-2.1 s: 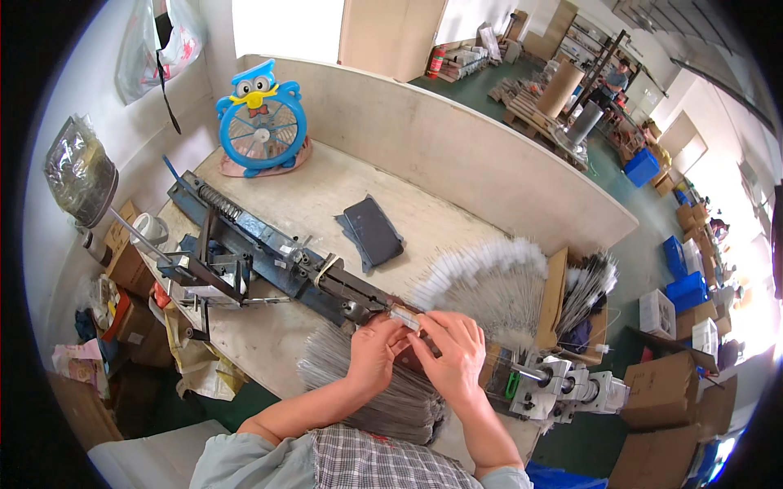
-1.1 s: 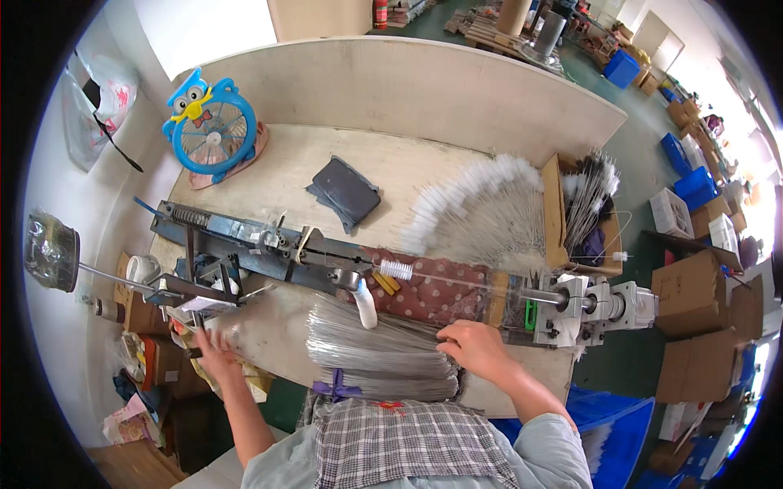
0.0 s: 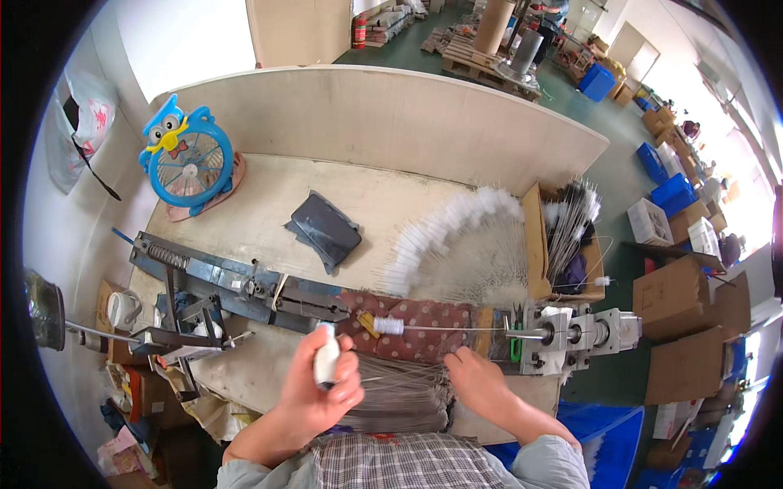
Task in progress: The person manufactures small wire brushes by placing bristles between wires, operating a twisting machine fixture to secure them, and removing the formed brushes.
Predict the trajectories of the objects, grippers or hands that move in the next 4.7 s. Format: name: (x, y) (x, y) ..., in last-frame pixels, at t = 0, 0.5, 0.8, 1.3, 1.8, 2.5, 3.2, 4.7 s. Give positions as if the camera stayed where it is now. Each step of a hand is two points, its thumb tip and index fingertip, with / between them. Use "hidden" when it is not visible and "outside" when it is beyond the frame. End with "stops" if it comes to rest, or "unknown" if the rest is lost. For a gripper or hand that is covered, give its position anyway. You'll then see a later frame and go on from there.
white-handled clamp lever: (325, 358) (299, 348) (299, 348) (299, 346) (354, 350) (345, 348) stops
yellow bristle clip: (368, 324) (368, 324) (368, 324) (368, 324) (368, 324) (388, 332) (409, 341) (380, 314)
white-bristled wire brush: hidden hidden (448, 285) (342, 302) (350, 302) (398, 309) (398, 309) (374, 307)
left hand: (318, 327)/(341, 348) (447, 351)/(446, 341) (431, 302)/(432, 299) (330, 357)/(334, 355) (363, 340)/(347, 353) (299, 332)/(296, 327) (256, 348)/(261, 352) (347, 313)/(372, 314)
right hand: (453, 376)/(452, 366) (516, 312)/(515, 302) (485, 318)/(486, 312) (357, 317)/(361, 312) (362, 313)/(365, 308) (374, 341)/(376, 328) (425, 339)/(419, 327) (373, 322)/(376, 301)

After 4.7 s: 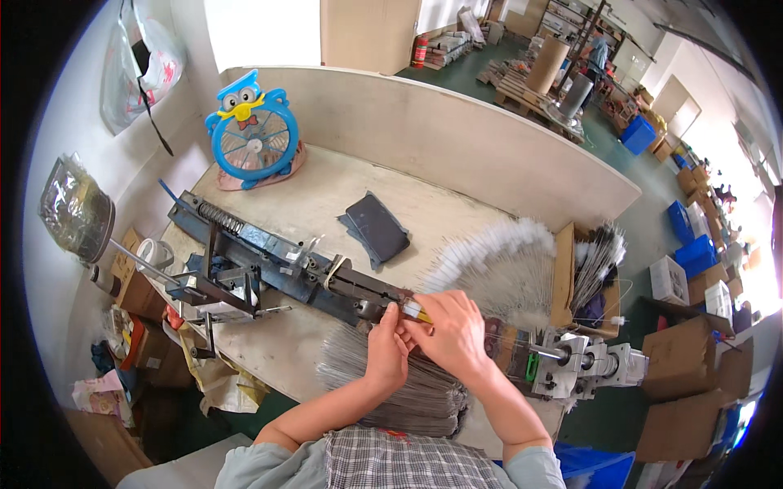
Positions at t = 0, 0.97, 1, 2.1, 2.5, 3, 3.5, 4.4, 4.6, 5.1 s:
white-handled clamp lever: (388, 334) (388, 334) (388, 334) (388, 334) (388, 334) (388, 334) (388, 334) (368, 323) (414, 342) (414, 342)
white-bristled wire brush: (412, 308) (414, 313) (414, 313) (419, 310) (422, 312) (464, 319) (464, 319) (464, 319) (464, 319) (444, 329)
white-bristled wire brush: hidden hidden hidden hidden hidden hidden hidden hidden (475, 356) (536, 288)
left hand: (390, 306)/(413, 312) (401, 315)/(406, 311) (401, 314)/(407, 311) (409, 315)/(410, 312) (368, 309)/(401, 313) (385, 330)/(395, 324) (170, 325)/(183, 331) (342, 298)/(366, 327) (364, 332)/(390, 357) (479, 339)/(482, 333)
right hand: (414, 318)/(421, 300) (424, 324)/(422, 309) (424, 323)/(422, 309) (427, 322)/(428, 307) (445, 333)/(446, 323) (449, 357)/(454, 343) (451, 380)/(453, 381) (470, 380)/(465, 370) (545, 353)/(543, 346) (552, 315)/(551, 310)

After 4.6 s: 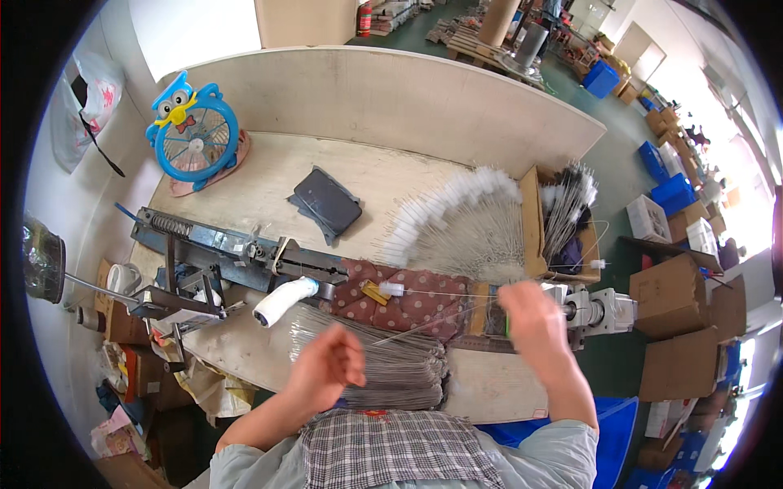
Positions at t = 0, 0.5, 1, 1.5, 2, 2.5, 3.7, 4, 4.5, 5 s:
white-handled clamp lever: (284, 301) (284, 301) (284, 301) (272, 302) (350, 317) (333, 316) stops
yellow bristle clip: (374, 292) (374, 292) (374, 292) hidden hidden hidden (381, 294) (389, 308) (407, 282) (416, 311)
white-bristled wire brush: (440, 320) (497, 241) (385, 303) (332, 280) (342, 276) (384, 288) stops
left hand: (316, 317)/(347, 338) (442, 301)/(444, 295) (425, 333)/(425, 321) (261, 280)/(288, 304) (355, 316)/(348, 317) (347, 321)/(331, 317) (230, 313)/(246, 314) (236, 316)/(244, 319) (366, 306)/(374, 311) (380, 295)/(388, 295)
right hand: (512, 307)/(508, 301) (514, 266)/(512, 261) (426, 302)/(424, 294) (345, 285)/(348, 282) (354, 282)/(355, 270) (365, 302)/(362, 296) (384, 303)/(390, 292) (398, 309)/(397, 300) (422, 285)/(418, 275) (429, 313)/(425, 301)

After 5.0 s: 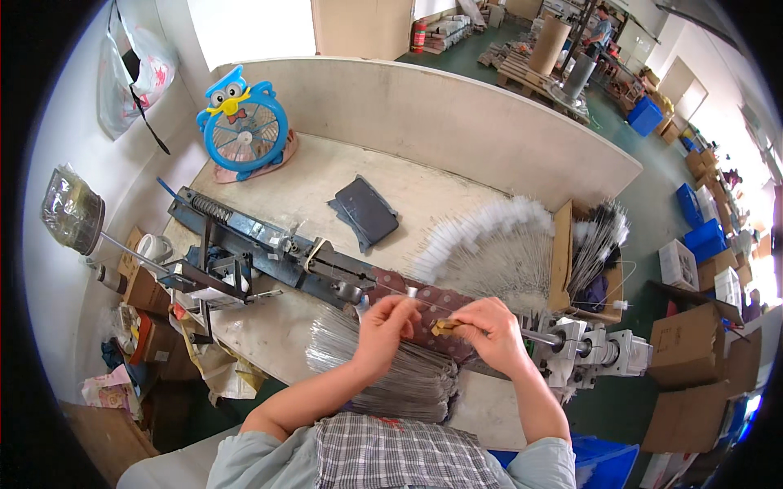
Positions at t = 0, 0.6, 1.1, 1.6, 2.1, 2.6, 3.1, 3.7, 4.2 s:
yellow bristle clip: (445, 326) (409, 291) (402, 295) (398, 287) (395, 287) (399, 286) (397, 291) stops
white-bristled wire brush: (428, 301) (401, 288) (394, 290) (400, 289) (398, 291) (400, 289) stops
left hand: (413, 304)/(421, 306) (394, 294)/(405, 302) (366, 289)/(391, 292) (397, 297)/(400, 292) (381, 294)/(394, 292) (391, 296)/(396, 290) (385, 294)/(391, 292) (397, 296)/(399, 288) (370, 287)/(393, 288)
right hand: (457, 330)/(456, 318) (417, 291)/(417, 290) (397, 300)/(402, 280) (417, 305)/(415, 290) (403, 302)/(399, 285) (412, 307)/(411, 290) (401, 305)/(403, 283) (415, 306)/(414, 291) (421, 303)/(425, 286)

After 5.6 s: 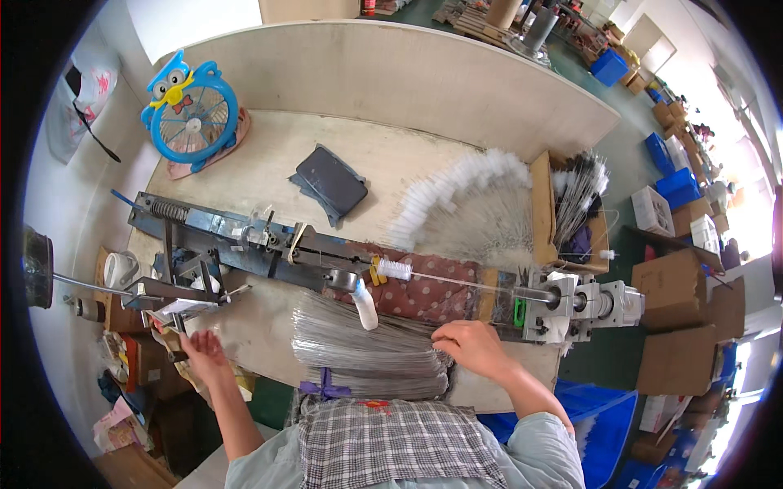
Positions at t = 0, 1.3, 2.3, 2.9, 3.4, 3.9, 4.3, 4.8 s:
white-handled clamp lever: (365, 306) (365, 306) (365, 306) (347, 304) (360, 304) (345, 296) stops
yellow bristle clip: (377, 271) (377, 271) (377, 271) (377, 271) (377, 271) (375, 275) (384, 288) (425, 270)
white-bristled wire brush: hidden (491, 247) (436, 280) (357, 260) (396, 269) stops
left hand: (182, 334)/(194, 331) (327, 290)/(353, 298) (449, 316)/(452, 298) (324, 262)/(349, 289) (362, 287)/(364, 287) (287, 292)/(286, 291) (233, 299)/(241, 301) (382, 297)/(391, 299)
right hand: (438, 343)/(437, 338) (553, 288)/(550, 277) (475, 293)/(477, 285) (368, 267)/(374, 263) (402, 297)/(397, 285) (376, 285)/(380, 270) (394, 294)/(390, 281) (442, 275)/(442, 262)

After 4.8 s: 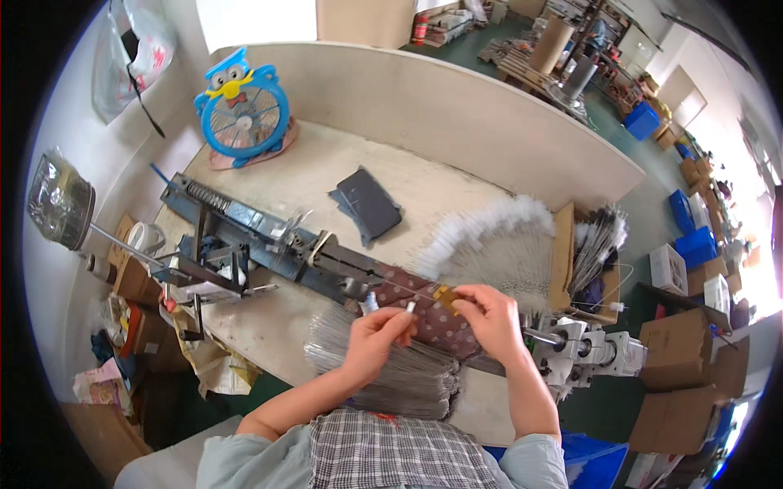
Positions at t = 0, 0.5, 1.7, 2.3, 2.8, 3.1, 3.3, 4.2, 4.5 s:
yellow bristle clip: (447, 298) (450, 314) hidden (401, 285) (401, 284) (404, 285) (404, 285) (402, 297) (405, 300)
white-bristled wire brush: (410, 290) (410, 290) (393, 285) (397, 286) (400, 286) stops
left hand: (401, 317)/(409, 320) (404, 298)/(410, 298) (391, 291)/(400, 290) (396, 294)/(399, 289) (389, 291)/(400, 288) (397, 295)/(402, 286) (398, 294)/(401, 288) (368, 287)/(399, 288) (345, 313)/(353, 304)
right hand: (461, 305)/(462, 293) (460, 316)/(462, 305) (413, 300)/(412, 283) (413, 305)/(411, 288) (410, 299)/(409, 285) (416, 303)/(418, 288) (416, 301)/(419, 288) (440, 315)/(440, 301) (438, 362)/(438, 357)

